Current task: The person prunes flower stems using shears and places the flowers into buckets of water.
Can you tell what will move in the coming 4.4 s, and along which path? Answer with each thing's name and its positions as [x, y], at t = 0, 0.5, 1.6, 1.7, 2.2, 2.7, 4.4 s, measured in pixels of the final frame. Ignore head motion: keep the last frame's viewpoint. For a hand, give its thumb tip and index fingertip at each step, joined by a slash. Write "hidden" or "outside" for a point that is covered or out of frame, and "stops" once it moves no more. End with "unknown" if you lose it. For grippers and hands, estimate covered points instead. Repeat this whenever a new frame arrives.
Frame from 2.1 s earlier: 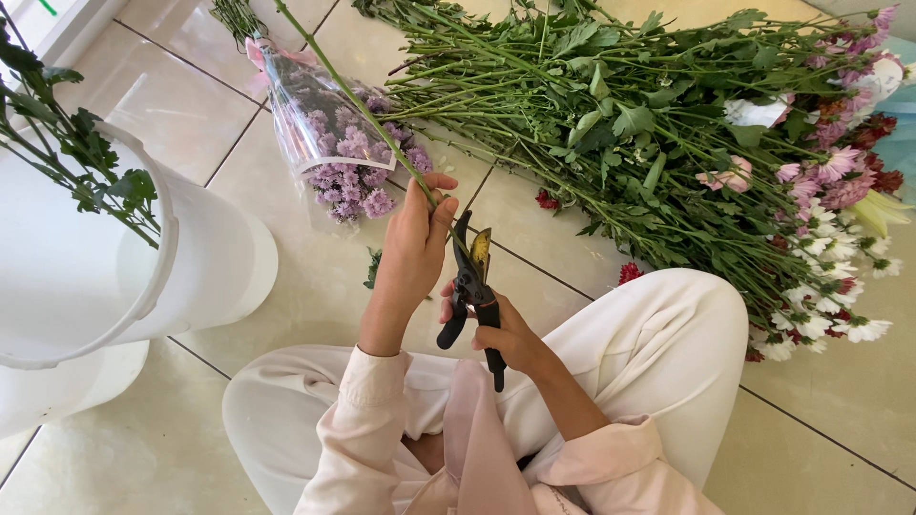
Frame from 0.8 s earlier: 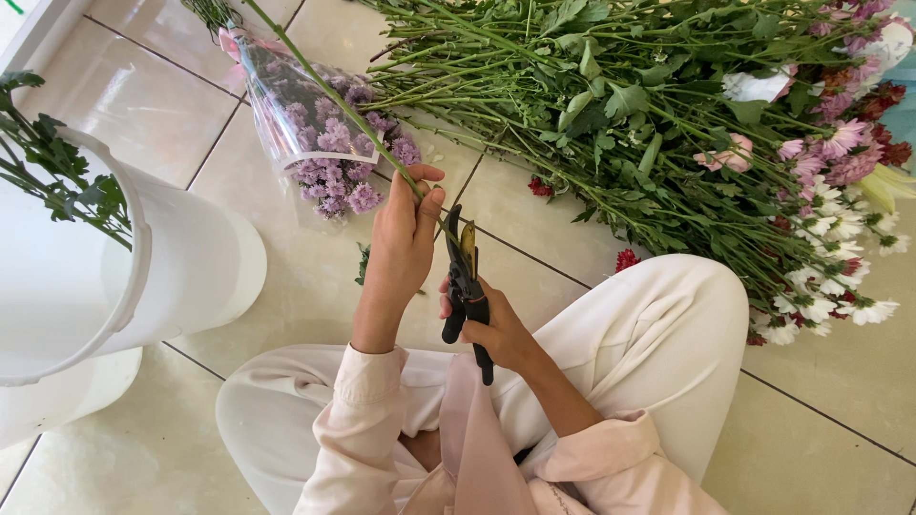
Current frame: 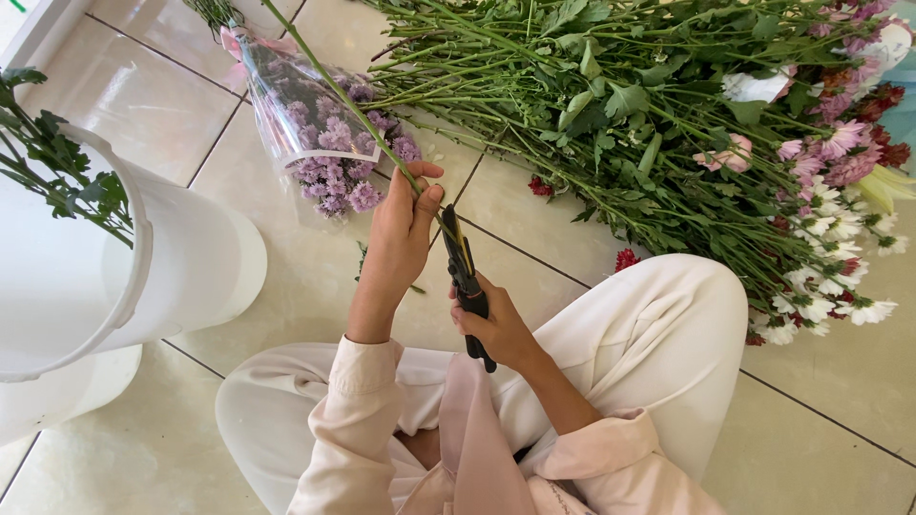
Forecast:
black and yellow pruning shears: [467, 283] [489, 275] [461, 278] stops
white chrysanthemum stem: [329, 79] [146, 54] outside outside outside outside outside
left hand: [435, 193]/[437, 184] [411, 194]/[414, 181] [405, 296]/[395, 290] [402, 290]/[391, 284] [303, 289]/[278, 265] [352, 274]/[358, 266] unknown
right hand: [460, 330]/[451, 311] [489, 303]/[472, 292] [395, 278]/[376, 229] [331, 274]/[315, 216] outside outside [82, 212]/[102, 207]

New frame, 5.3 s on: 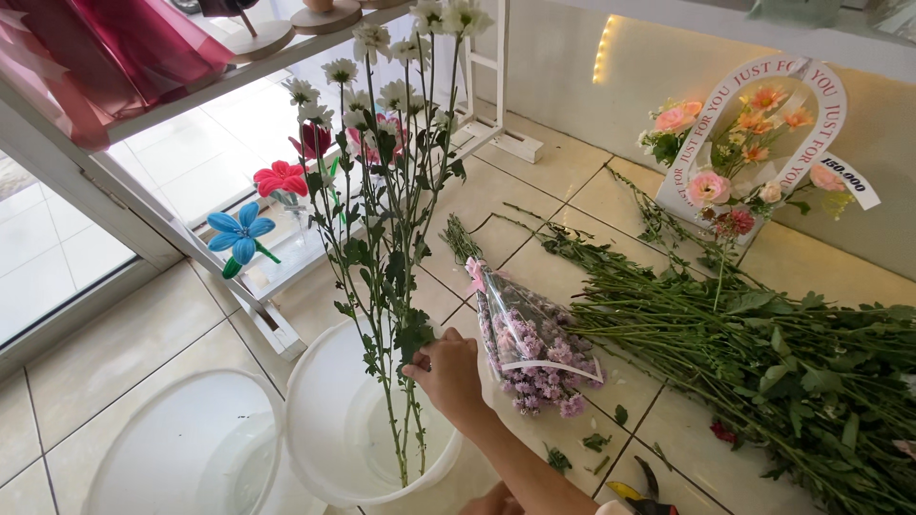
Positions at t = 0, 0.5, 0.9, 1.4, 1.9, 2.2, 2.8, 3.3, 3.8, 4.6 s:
white chrysanthemum stem: [415, 229] [426, 241] [438, 297] [427, 305] [430, 305] [400, 231] [406, 338] [406, 338] [406, 338] hidden
right hand: [406, 376]/[418, 376] [409, 379]/[422, 380] [410, 376]/[422, 386] [408, 381]/[428, 374] [405, 379]/[425, 376] [412, 368]/[421, 368] [692, 423]/[690, 425] [826, 451]/[858, 441] outside [854, 463]/[852, 462]

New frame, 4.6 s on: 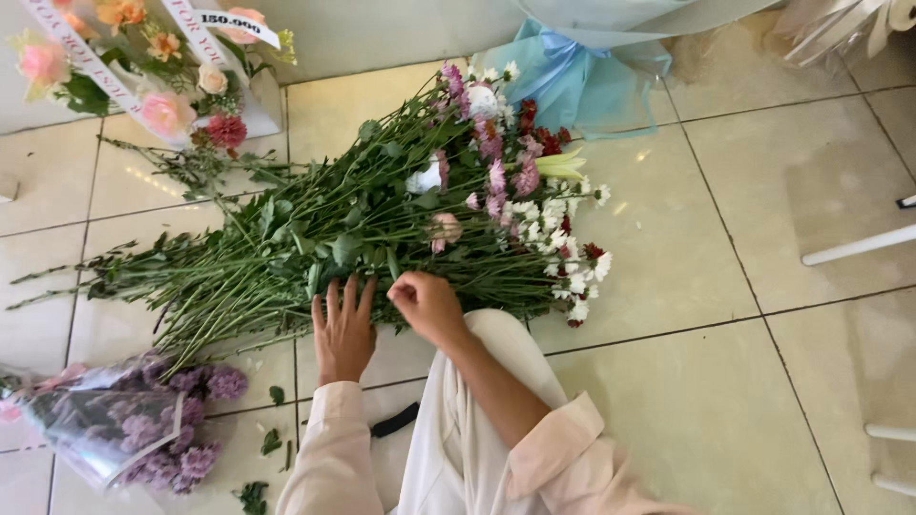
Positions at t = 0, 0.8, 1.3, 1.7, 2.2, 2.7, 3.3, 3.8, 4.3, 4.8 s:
white chrysanthemum stem: hidden [413, 238] [415, 241] [413, 221] [416, 270] [427, 273] [428, 266] [380, 218] [407, 260] [383, 222]
bunch of red chrysanthemum stems: hidden [467, 280] [478, 275] [481, 262] [476, 281] [479, 284] [495, 273] [476, 280] [477, 275] [482, 269]
left hand: [367, 331]/[371, 287] [328, 261]/[330, 247] [330, 257]/[318, 259] [292, 214]/[289, 229] [221, 211]/[235, 231] [375, 255]/[374, 278] [387, 298]/[387, 277] [361, 249]/[348, 232] [386, 280]/[380, 260] [371, 259]/[358, 239]
right hand: [390, 301]/[390, 300] [366, 333]/[365, 319] [409, 279]/[407, 284] [405, 280]/[401, 282] [429, 292]/[425, 287] [418, 293]/[417, 297] [413, 297]/[400, 306] [433, 293]/[420, 283] [398, 295]/[394, 272] [433, 303]/[431, 306]

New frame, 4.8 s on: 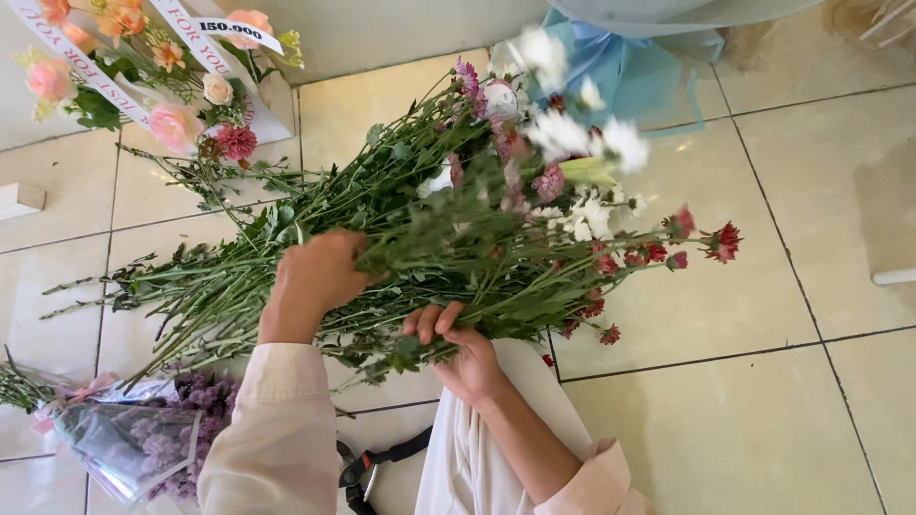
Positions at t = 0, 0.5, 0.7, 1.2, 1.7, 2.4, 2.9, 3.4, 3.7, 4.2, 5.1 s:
white chrysanthemum stem: [394, 243] [407, 299] [405, 292] [214, 170] [142, 150] [303, 319] [368, 361] [348, 382] [288, 388] [150, 406] outside
bunch of red chrysanthemum stems: [501, 300] [496, 305] [515, 303] [519, 297] [504, 283] [484, 222] [483, 271] [467, 260] stops
left hand: [380, 285]/[367, 263] [354, 332]/[375, 304] [356, 314]/[363, 294] [233, 221]/[250, 224] [154, 201]/[163, 197] [146, 428]/[176, 393] outside/[237, 477] outside/[270, 509] outside outside outside
right hand: [448, 336]/[444, 339] [505, 325]/[508, 349] [513, 346]/[507, 371] [514, 314]/[499, 339] [439, 297]/[417, 310] [444, 164]/[400, 195] [442, 303]/[442, 295] [392, 372]/[383, 354] outside/[275, 508] outside outside

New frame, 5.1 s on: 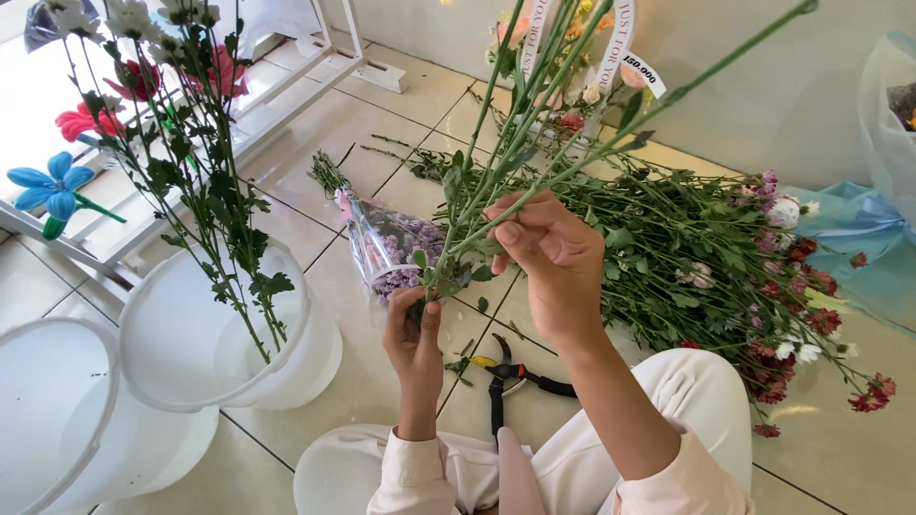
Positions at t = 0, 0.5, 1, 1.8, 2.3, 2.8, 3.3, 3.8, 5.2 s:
white chrysanthemum stem: [487, 179] [356, 163] [414, 163] [395, 153] [411, 153] [425, 164] [333, 173] [412, 170] [393, 181]
left hand: [432, 309]/[429, 304] [391, 301]/[391, 294] [411, 302]/[409, 298] [409, 296]/[404, 289] [418, 290]/[412, 284] [417, 293]/[415, 289] [395, 302]/[389, 298] [418, 299]/[411, 296] [403, 304]/[403, 301]
right hand: [504, 233]/[498, 226] [507, 267]/[502, 260] [471, 224]/[464, 199] [490, 259]/[483, 260] [447, 253]/[461, 225] [432, 239]/[431, 234] [520, 189]/[520, 188] [429, 266]/[424, 249] [397, 261]/[386, 240]

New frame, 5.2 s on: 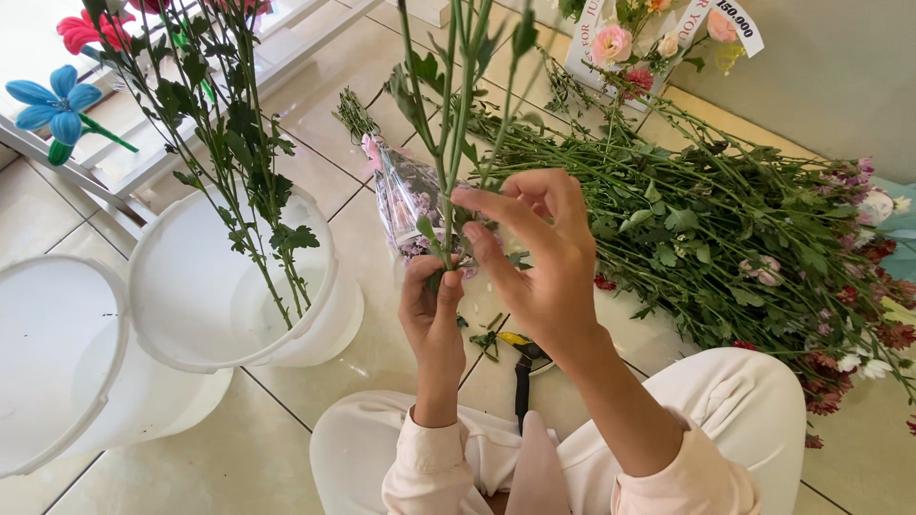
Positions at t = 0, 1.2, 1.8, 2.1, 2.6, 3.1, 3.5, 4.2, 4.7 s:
black and yellow pruning shears: [530, 356] [530, 356] [530, 356] [530, 356] [554, 351] [549, 361] [566, 349] [559, 358] [562, 347]
white chrysanthemum stem: [452, 129] [375, 151] [390, 187] [346, 199] [287, 263] [297, 261] [352, 213] [359, 182] [323, 213]
left hand: [451, 277]/[450, 273] [425, 288]/[424, 263] [436, 297]/[452, 294] [440, 301]/[457, 292] [437, 314]/[448, 308] [448, 282]/[443, 268] [474, 274]/[469, 267] [464, 256]/[466, 255] [402, 239]/[397, 247]
right hand: [468, 235]/[458, 207] [497, 339]/[499, 297] [443, 332]/[439, 325] [519, 359]/[537, 332] [537, 387]/[568, 351] [545, 419]/[539, 360] [548, 404]/[529, 353] [540, 405]/[532, 390] [545, 388]/[532, 370]

